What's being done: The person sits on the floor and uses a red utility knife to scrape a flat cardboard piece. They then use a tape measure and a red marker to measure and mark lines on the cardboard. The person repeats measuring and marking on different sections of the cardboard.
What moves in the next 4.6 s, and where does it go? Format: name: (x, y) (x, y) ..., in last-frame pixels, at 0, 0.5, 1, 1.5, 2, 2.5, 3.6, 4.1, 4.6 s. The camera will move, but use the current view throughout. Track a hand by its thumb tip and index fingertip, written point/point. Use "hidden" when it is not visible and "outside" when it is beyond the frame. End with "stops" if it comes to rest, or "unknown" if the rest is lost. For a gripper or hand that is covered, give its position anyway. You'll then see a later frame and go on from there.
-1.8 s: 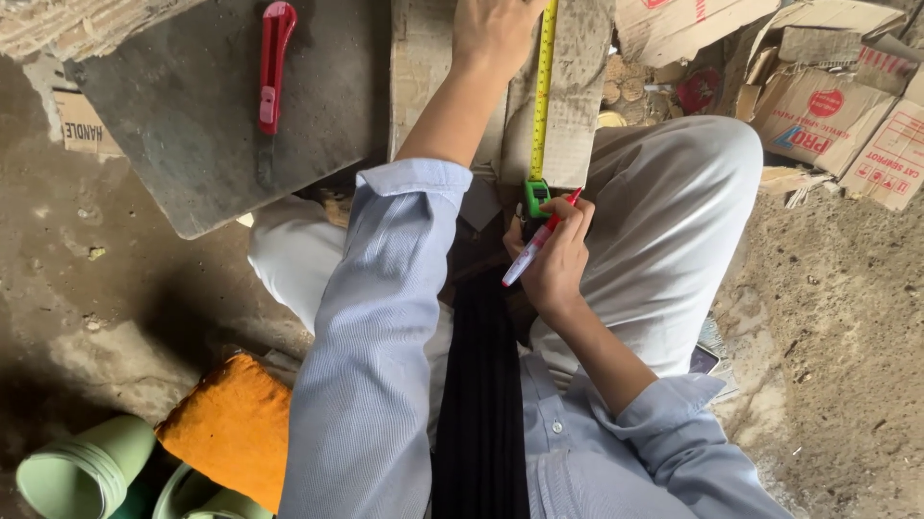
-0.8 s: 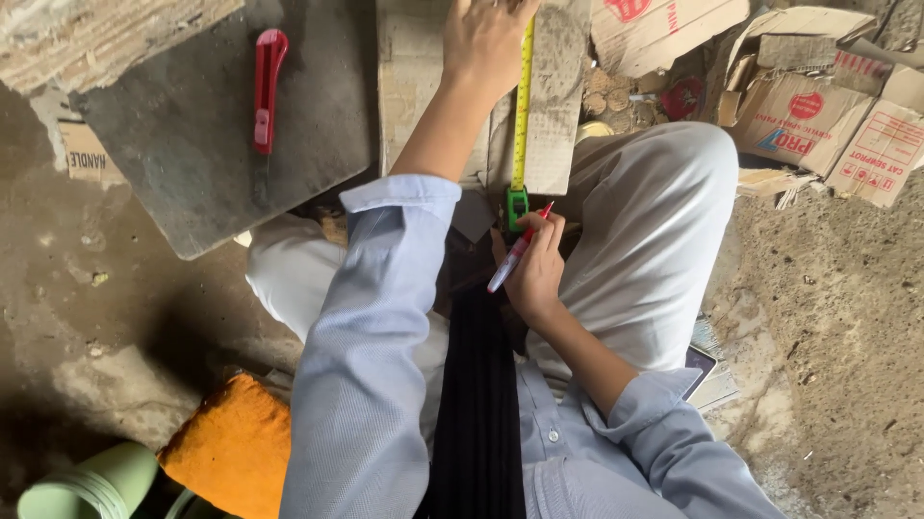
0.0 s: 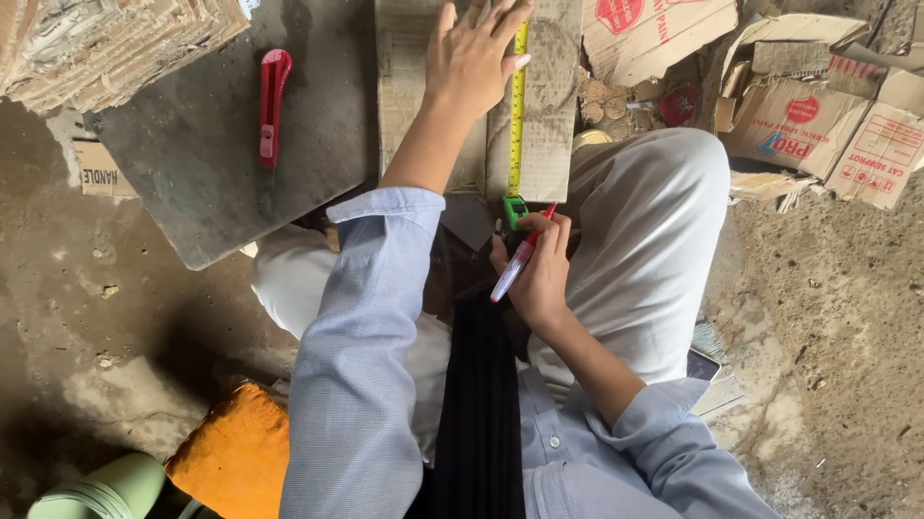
green and black tape measure with yellow tape: (514, 211) (513, 211) (507, 216) (509, 223) (509, 217) (534, 215) (535, 35) outside outside
red marker: (521, 255) (521, 255) (513, 258) (601, 192) (511, 259) (563, 258) (614, 27) outside hidden
left hand: (524, 57)/outside (532, 57)/(524, 2) (533, 78)/(526, 3) (525, 103)/(522, 5) (531, 102)/(524, 2) (397, 205)/(395, 198) (363, 225)/(387, 209) (371, 226)/(406, 215) (354, 209)/(375, 208)
right hand: (494, 242)/(525, 221) (494, 244)/(525, 222) (488, 247)/(513, 229) (577, 156)/(567, 165) (482, 245)/(527, 224) (524, 237)/(549, 225) (616, 24)/(546, 22) outside unknown

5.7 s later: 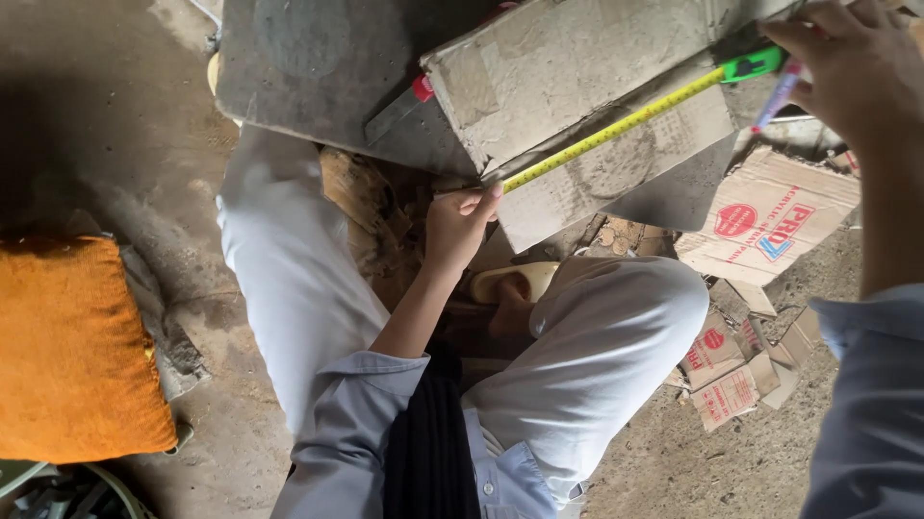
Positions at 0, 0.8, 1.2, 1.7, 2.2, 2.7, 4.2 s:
green and black tape measure with yellow tape: (751, 65) (759, 46) (758, 41) (758, 29) (767, 42) (767, 48) (718, 29)
red marker: (780, 92) (774, 85) (768, 78) (745, 81) (745, 68) (728, 74) (691, 38)
left hand: (501, 188)/(499, 220) (510, 179)/(502, 203) (509, 181)/(499, 204) (511, 181)/(496, 198) (515, 181)/(501, 201) (514, 182)/(500, 214) (483, 203)/(476, 209)
right hand: (792, 82)/(776, 26) (814, 45)/outside (792, 37)/outside (719, 56)/(701, 59) (664, 78)/(679, 81) (653, 77)/(677, 82) (675, 32)/outside

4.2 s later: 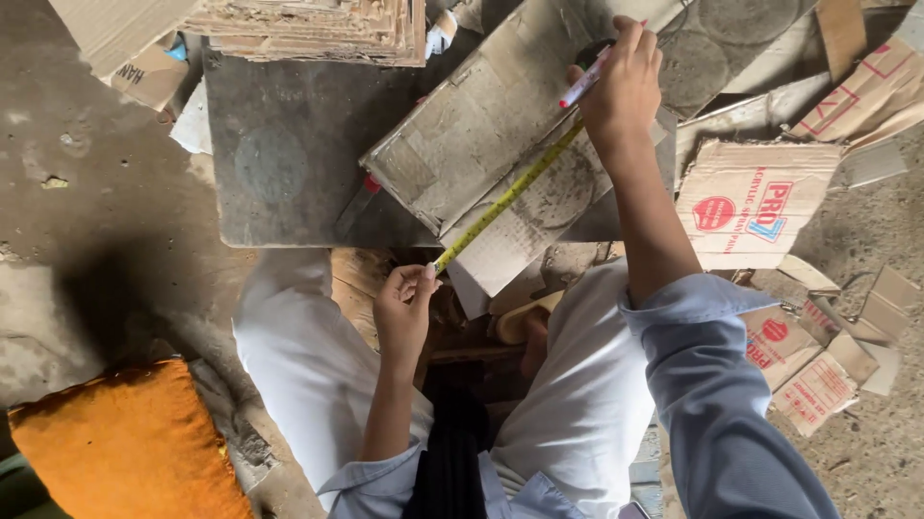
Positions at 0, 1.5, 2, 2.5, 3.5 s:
green and black tape measure with yellow tape: (592, 72) outside outside (606, 39) (606, 34)
red marker: (588, 78) (614, 2) (613, 3) (565, 34) (551, 25)
left hand: (431, 270)/(432, 275) (470, 220)/(415, 178) (468, 216)/(412, 175) stops
right hand: (574, 76)/(619, 26) outside outside (510, 33)/(522, 27) (509, 33)/(529, 43)

